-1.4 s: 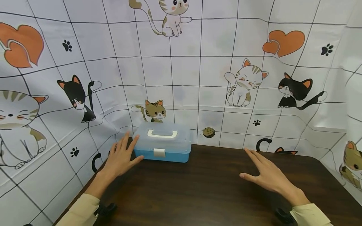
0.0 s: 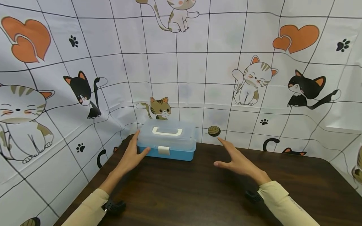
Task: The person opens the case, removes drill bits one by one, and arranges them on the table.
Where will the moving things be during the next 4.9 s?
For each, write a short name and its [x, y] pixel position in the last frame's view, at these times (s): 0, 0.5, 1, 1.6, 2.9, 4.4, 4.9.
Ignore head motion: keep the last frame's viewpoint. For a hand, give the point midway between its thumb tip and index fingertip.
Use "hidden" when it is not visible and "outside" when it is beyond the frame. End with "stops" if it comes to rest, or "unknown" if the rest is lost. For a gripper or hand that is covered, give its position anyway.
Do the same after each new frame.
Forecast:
left hand: [142, 139] [141, 138] [140, 138] [141, 138] [159, 149] stops
right hand: [214, 150] [202, 144] [194, 138] [192, 139] stops

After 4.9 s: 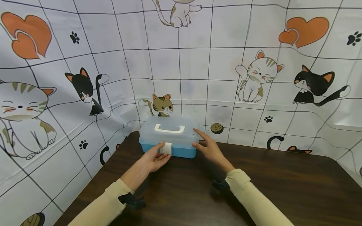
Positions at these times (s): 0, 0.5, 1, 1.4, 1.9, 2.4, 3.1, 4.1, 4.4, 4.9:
left hand: [161, 147] [160, 147] [160, 143] [160, 143] [161, 144] [159, 148] [159, 154] [161, 154] [160, 154] [146, 143]

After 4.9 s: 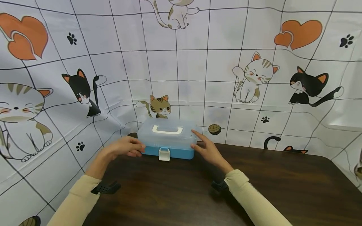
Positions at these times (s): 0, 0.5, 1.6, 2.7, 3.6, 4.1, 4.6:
left hand: [144, 144] [137, 129] [141, 136] [141, 131] [141, 128] [139, 122] [139, 119]
right hand: [190, 138] [191, 138] [190, 140] [191, 137] [193, 133] [194, 129] [196, 124]

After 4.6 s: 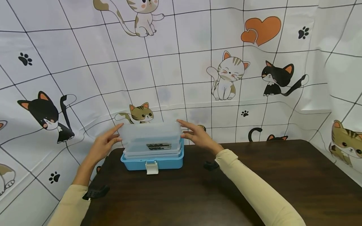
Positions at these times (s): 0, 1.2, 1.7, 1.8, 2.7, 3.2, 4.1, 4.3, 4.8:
blue plastic toolbox with clear lid: [152, 148] [170, 158] [176, 161] [178, 163] [180, 163] [182, 169] [191, 174] stops
left hand: [120, 131] [138, 122] [144, 122] [145, 122] [148, 135] [149, 138] [157, 145] [157, 147] [158, 151]
right hand: [178, 128] [199, 120] [205, 121] [206, 121] [209, 133] [208, 136] [215, 138] [214, 139] [216, 144]

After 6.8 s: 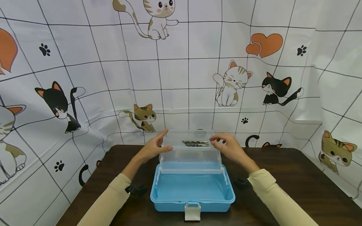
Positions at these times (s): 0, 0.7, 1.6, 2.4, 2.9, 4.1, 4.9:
thin silver drill bit: hidden hidden hidden [198, 142] [199, 140] [245, 145] [248, 158]
right hand: [208, 141] [202, 143] [205, 144] [204, 144] [207, 138] [252, 142] [254, 155]

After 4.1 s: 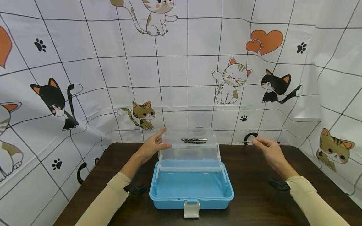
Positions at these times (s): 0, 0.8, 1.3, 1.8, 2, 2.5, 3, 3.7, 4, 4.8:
thin silver drill bit: [244, 143] [246, 156] [244, 159] [243, 159] [243, 159] [244, 159] hidden hidden hidden hidden
dark twist drill bit: hidden hidden hidden hidden hidden hidden hidden [195, 140] [195, 139] [201, 134]
right hand: [250, 140] [253, 153] [250, 158] [249, 159] [249, 159] [231, 141] [201, 139] [204, 140] [204, 138] [210, 134]

